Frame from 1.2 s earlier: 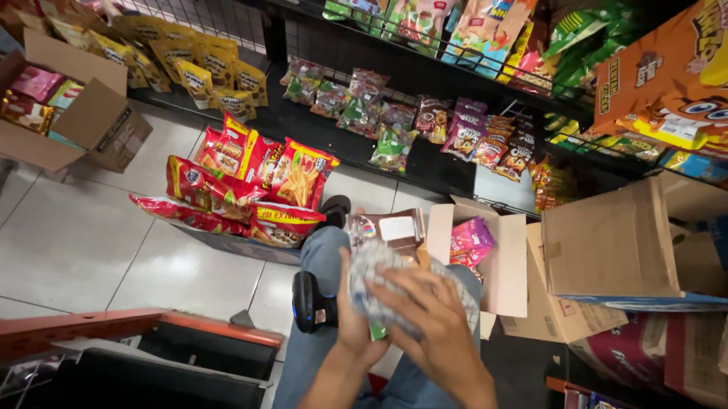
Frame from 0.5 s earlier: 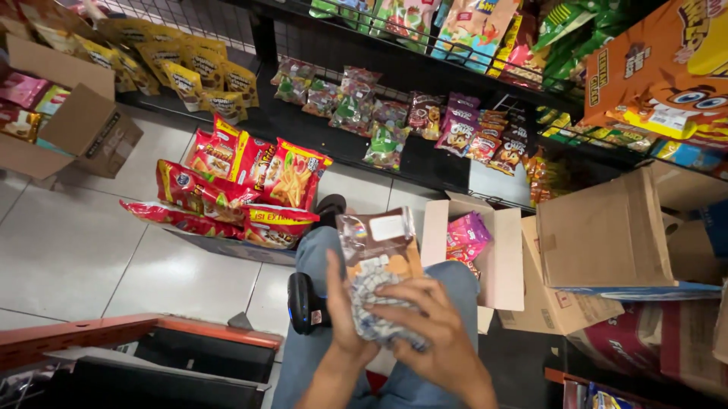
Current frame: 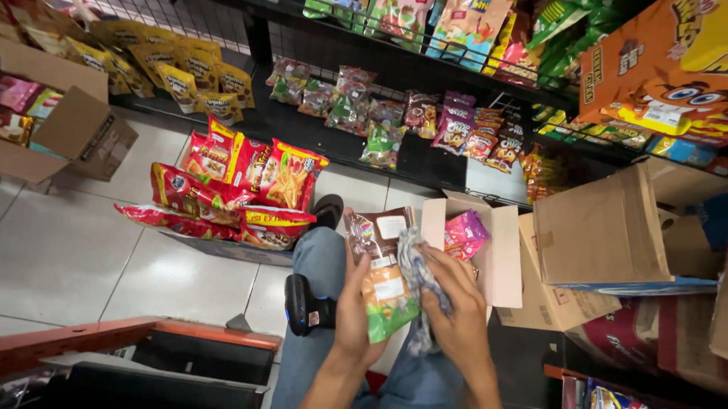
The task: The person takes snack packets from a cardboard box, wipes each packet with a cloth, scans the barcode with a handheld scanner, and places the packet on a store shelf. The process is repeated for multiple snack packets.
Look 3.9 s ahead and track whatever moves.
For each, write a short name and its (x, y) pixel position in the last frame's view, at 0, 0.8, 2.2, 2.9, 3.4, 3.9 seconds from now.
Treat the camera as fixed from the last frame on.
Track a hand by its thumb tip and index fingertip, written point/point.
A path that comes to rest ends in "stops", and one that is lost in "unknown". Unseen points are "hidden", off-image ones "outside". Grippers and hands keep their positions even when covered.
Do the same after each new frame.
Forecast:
brown, orange and green snack packet: (383, 273) (331, 256) (313, 257) (319, 256) (290, 238) (332, 103)
white checkered cloth: (422, 290) (440, 319) (461, 336) stops
black handheld barcode scanner: (305, 307) (305, 307) (363, 314) (366, 315) (353, 340) hidden
left hand: (371, 259)/(365, 220) (276, 250)/(318, 223) (277, 262)/(334, 218) (286, 253)/(335, 218) (276, 232)/(306, 215) (328, 122)/(314, 106)
right hand: (428, 287)/(427, 255) (421, 347)/(418, 301) (366, 346)/(372, 312) (367, 345)/(375, 308) (370, 375)/(372, 327) (357, 355)/(356, 351)

